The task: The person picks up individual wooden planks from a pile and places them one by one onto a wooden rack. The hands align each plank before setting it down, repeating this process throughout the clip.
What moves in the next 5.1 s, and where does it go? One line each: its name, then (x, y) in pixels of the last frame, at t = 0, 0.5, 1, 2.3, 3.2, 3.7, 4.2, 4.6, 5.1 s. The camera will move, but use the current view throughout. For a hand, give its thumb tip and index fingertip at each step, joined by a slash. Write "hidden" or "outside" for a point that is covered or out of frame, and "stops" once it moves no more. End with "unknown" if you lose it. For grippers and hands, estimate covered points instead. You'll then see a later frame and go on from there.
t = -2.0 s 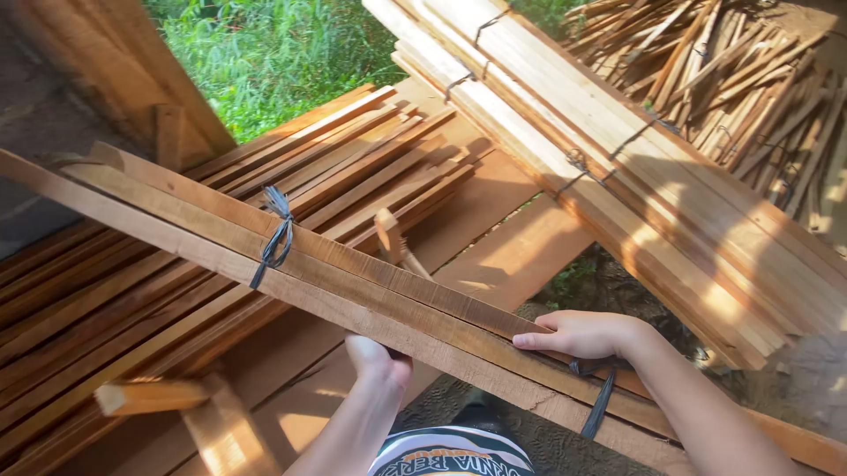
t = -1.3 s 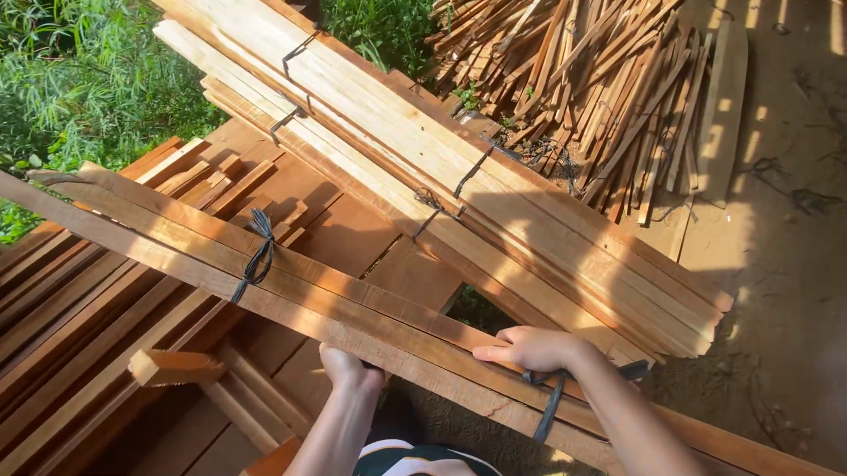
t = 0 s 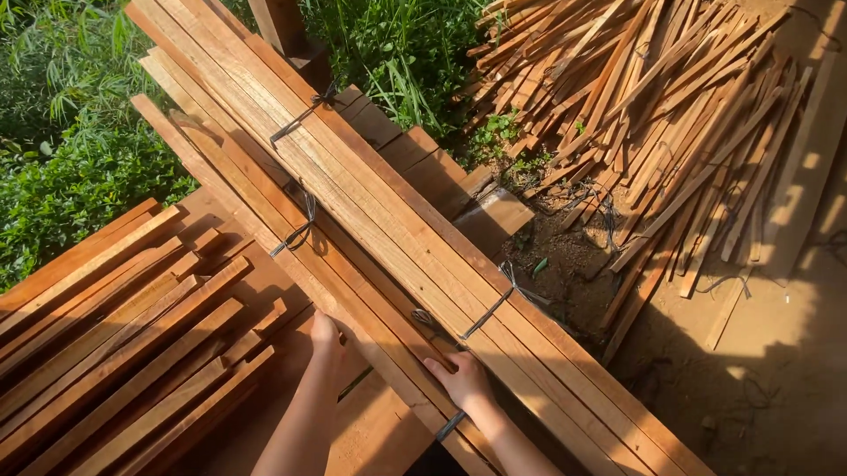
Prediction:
tied bundle of wooden planks: (371, 324) (357, 326) (350, 301) (345, 279) (339, 278) (340, 275) (344, 280) (343, 280) (340, 273)
left hand: (314, 311)/(339, 314) (338, 342)/(350, 339) (332, 311)/(341, 307) (386, 355)/(415, 348) (376, 310)/(348, 325) (378, 307)/(362, 321) (371, 318)/(373, 321) (379, 309)/(365, 310) (368, 307)/(347, 320)
right hand: (426, 362)/(443, 367) (418, 439)/(451, 377) (412, 409)/(425, 360) (442, 426)/(457, 358) (408, 393)/(428, 342) (407, 389)/(431, 331) (417, 399)/(419, 347) (416, 396)/(423, 336) (421, 392)/(447, 347)

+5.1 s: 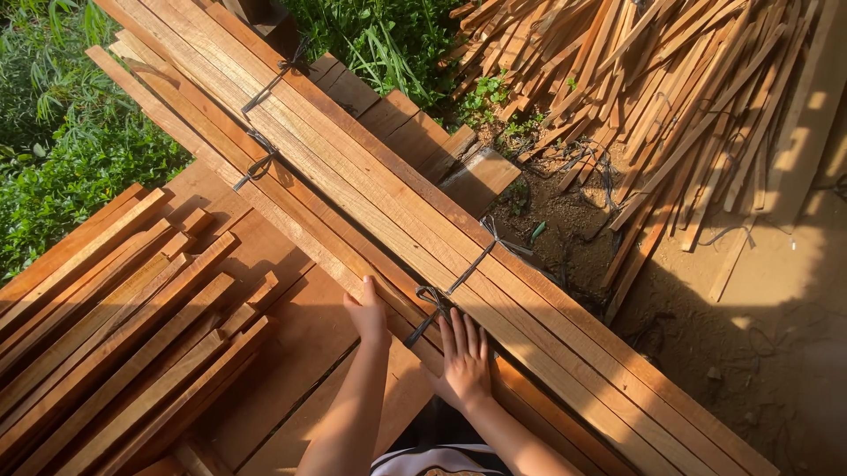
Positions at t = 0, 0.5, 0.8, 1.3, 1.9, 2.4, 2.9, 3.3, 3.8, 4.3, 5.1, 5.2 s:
tied bundle of wooden planks: (339, 247) (346, 244) (351, 233) (344, 250) stops
long wooden plank: hidden hidden hidden hidden (163, 473) (163, 473) (163, 473) (163, 473) (163, 473) (163, 473) outside outside
left hand: (366, 279)/(348, 294) (392, 287)/(372, 294) (380, 307)/(363, 295) (325, 359)/(306, 338) outside outside outside outside outside outside outside outside
right hand: (421, 361)/(445, 316) (423, 358)/(442, 315) (432, 347)/(445, 308) (416, 350)/(428, 315) outside/(324, 460) outside outside outside outside outside outside outside

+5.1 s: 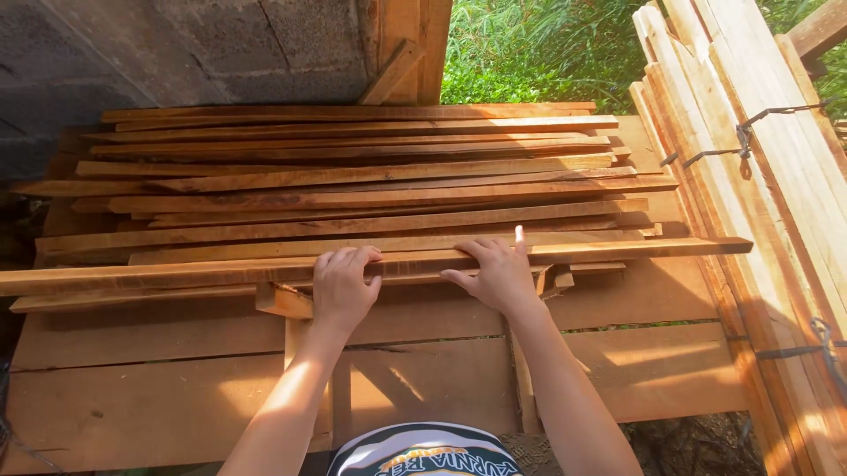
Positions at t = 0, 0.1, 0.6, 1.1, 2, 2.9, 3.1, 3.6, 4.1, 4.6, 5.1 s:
long wooden plank: (384, 264) (392, 275) (378, 322) (390, 330) (397, 394) (396, 399) (397, 401) (403, 397) (397, 400) stops
left hand: (379, 277)/(378, 260) (378, 288)/(380, 270) (398, 338)/(403, 314) (391, 343)/(395, 322) (394, 413)/(386, 390) (382, 411)/(368, 399) (383, 412)/(373, 401) (391, 413)/(384, 395) (389, 415)/(383, 394) (391, 409)/(377, 400) (391, 401)/(379, 401)
right hand: (448, 273)/(459, 249) (445, 286)/(459, 261) (458, 336)/(466, 313) (445, 341)/(449, 317) (445, 405)/(454, 387) (446, 410)/(455, 393) (445, 411)/(455, 394) (447, 414)/(460, 396) (440, 409)/(449, 392) stops

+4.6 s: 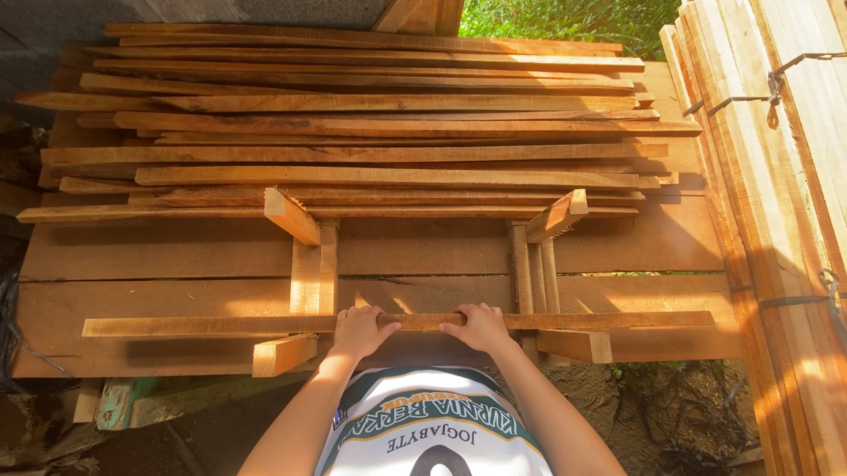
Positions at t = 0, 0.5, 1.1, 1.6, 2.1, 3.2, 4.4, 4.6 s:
pale wooden plank: (398, 176) (398, 176) (398, 176) (406, 183) (416, 157) (403, 266) (413, 312) (416, 313)
left hand: (394, 326)/(381, 319) (394, 319)/(383, 321) (403, 230)/(402, 224) (388, 191)/(379, 176) (403, 171)/(387, 147) (395, 278)/(387, 262) (407, 329)/(393, 304) (407, 333)/(392, 306)
right hand: (442, 327)/(455, 317) (441, 326)/(455, 318) (454, 211)/(465, 192) (456, 201)/(463, 180) (463, 175)/(477, 142) (435, 276)/(442, 257) (432, 318)/(445, 307) (435, 323)/(448, 309)

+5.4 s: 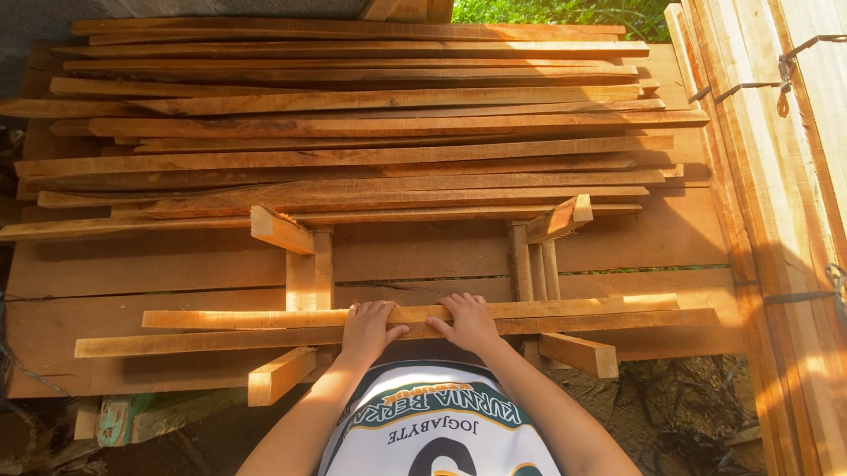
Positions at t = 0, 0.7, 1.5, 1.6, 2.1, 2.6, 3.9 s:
long wooden plank: (400, 332) (402, 332) (401, 275) stops
pale wooden plank: (413, 313) (414, 314) (413, 257) stops
wooden plank with pointed end: (408, 186) (408, 186) (408, 186) (408, 186) (408, 186) (412, 202) (405, 311)
left hand: (404, 329)/(394, 307) (396, 346)/(395, 306) (415, 276)/(395, 248) (409, 247)/(393, 229) (389, 224)/(379, 199) (381, 219)/(386, 197) (388, 326)/(387, 304)
right hand: (430, 321)/(440, 305) (432, 345)/(437, 301) (424, 263)/(431, 230) (431, 235)/(443, 208) (436, 222)/(453, 194) (447, 215)/(456, 190) (445, 322)/(451, 299)

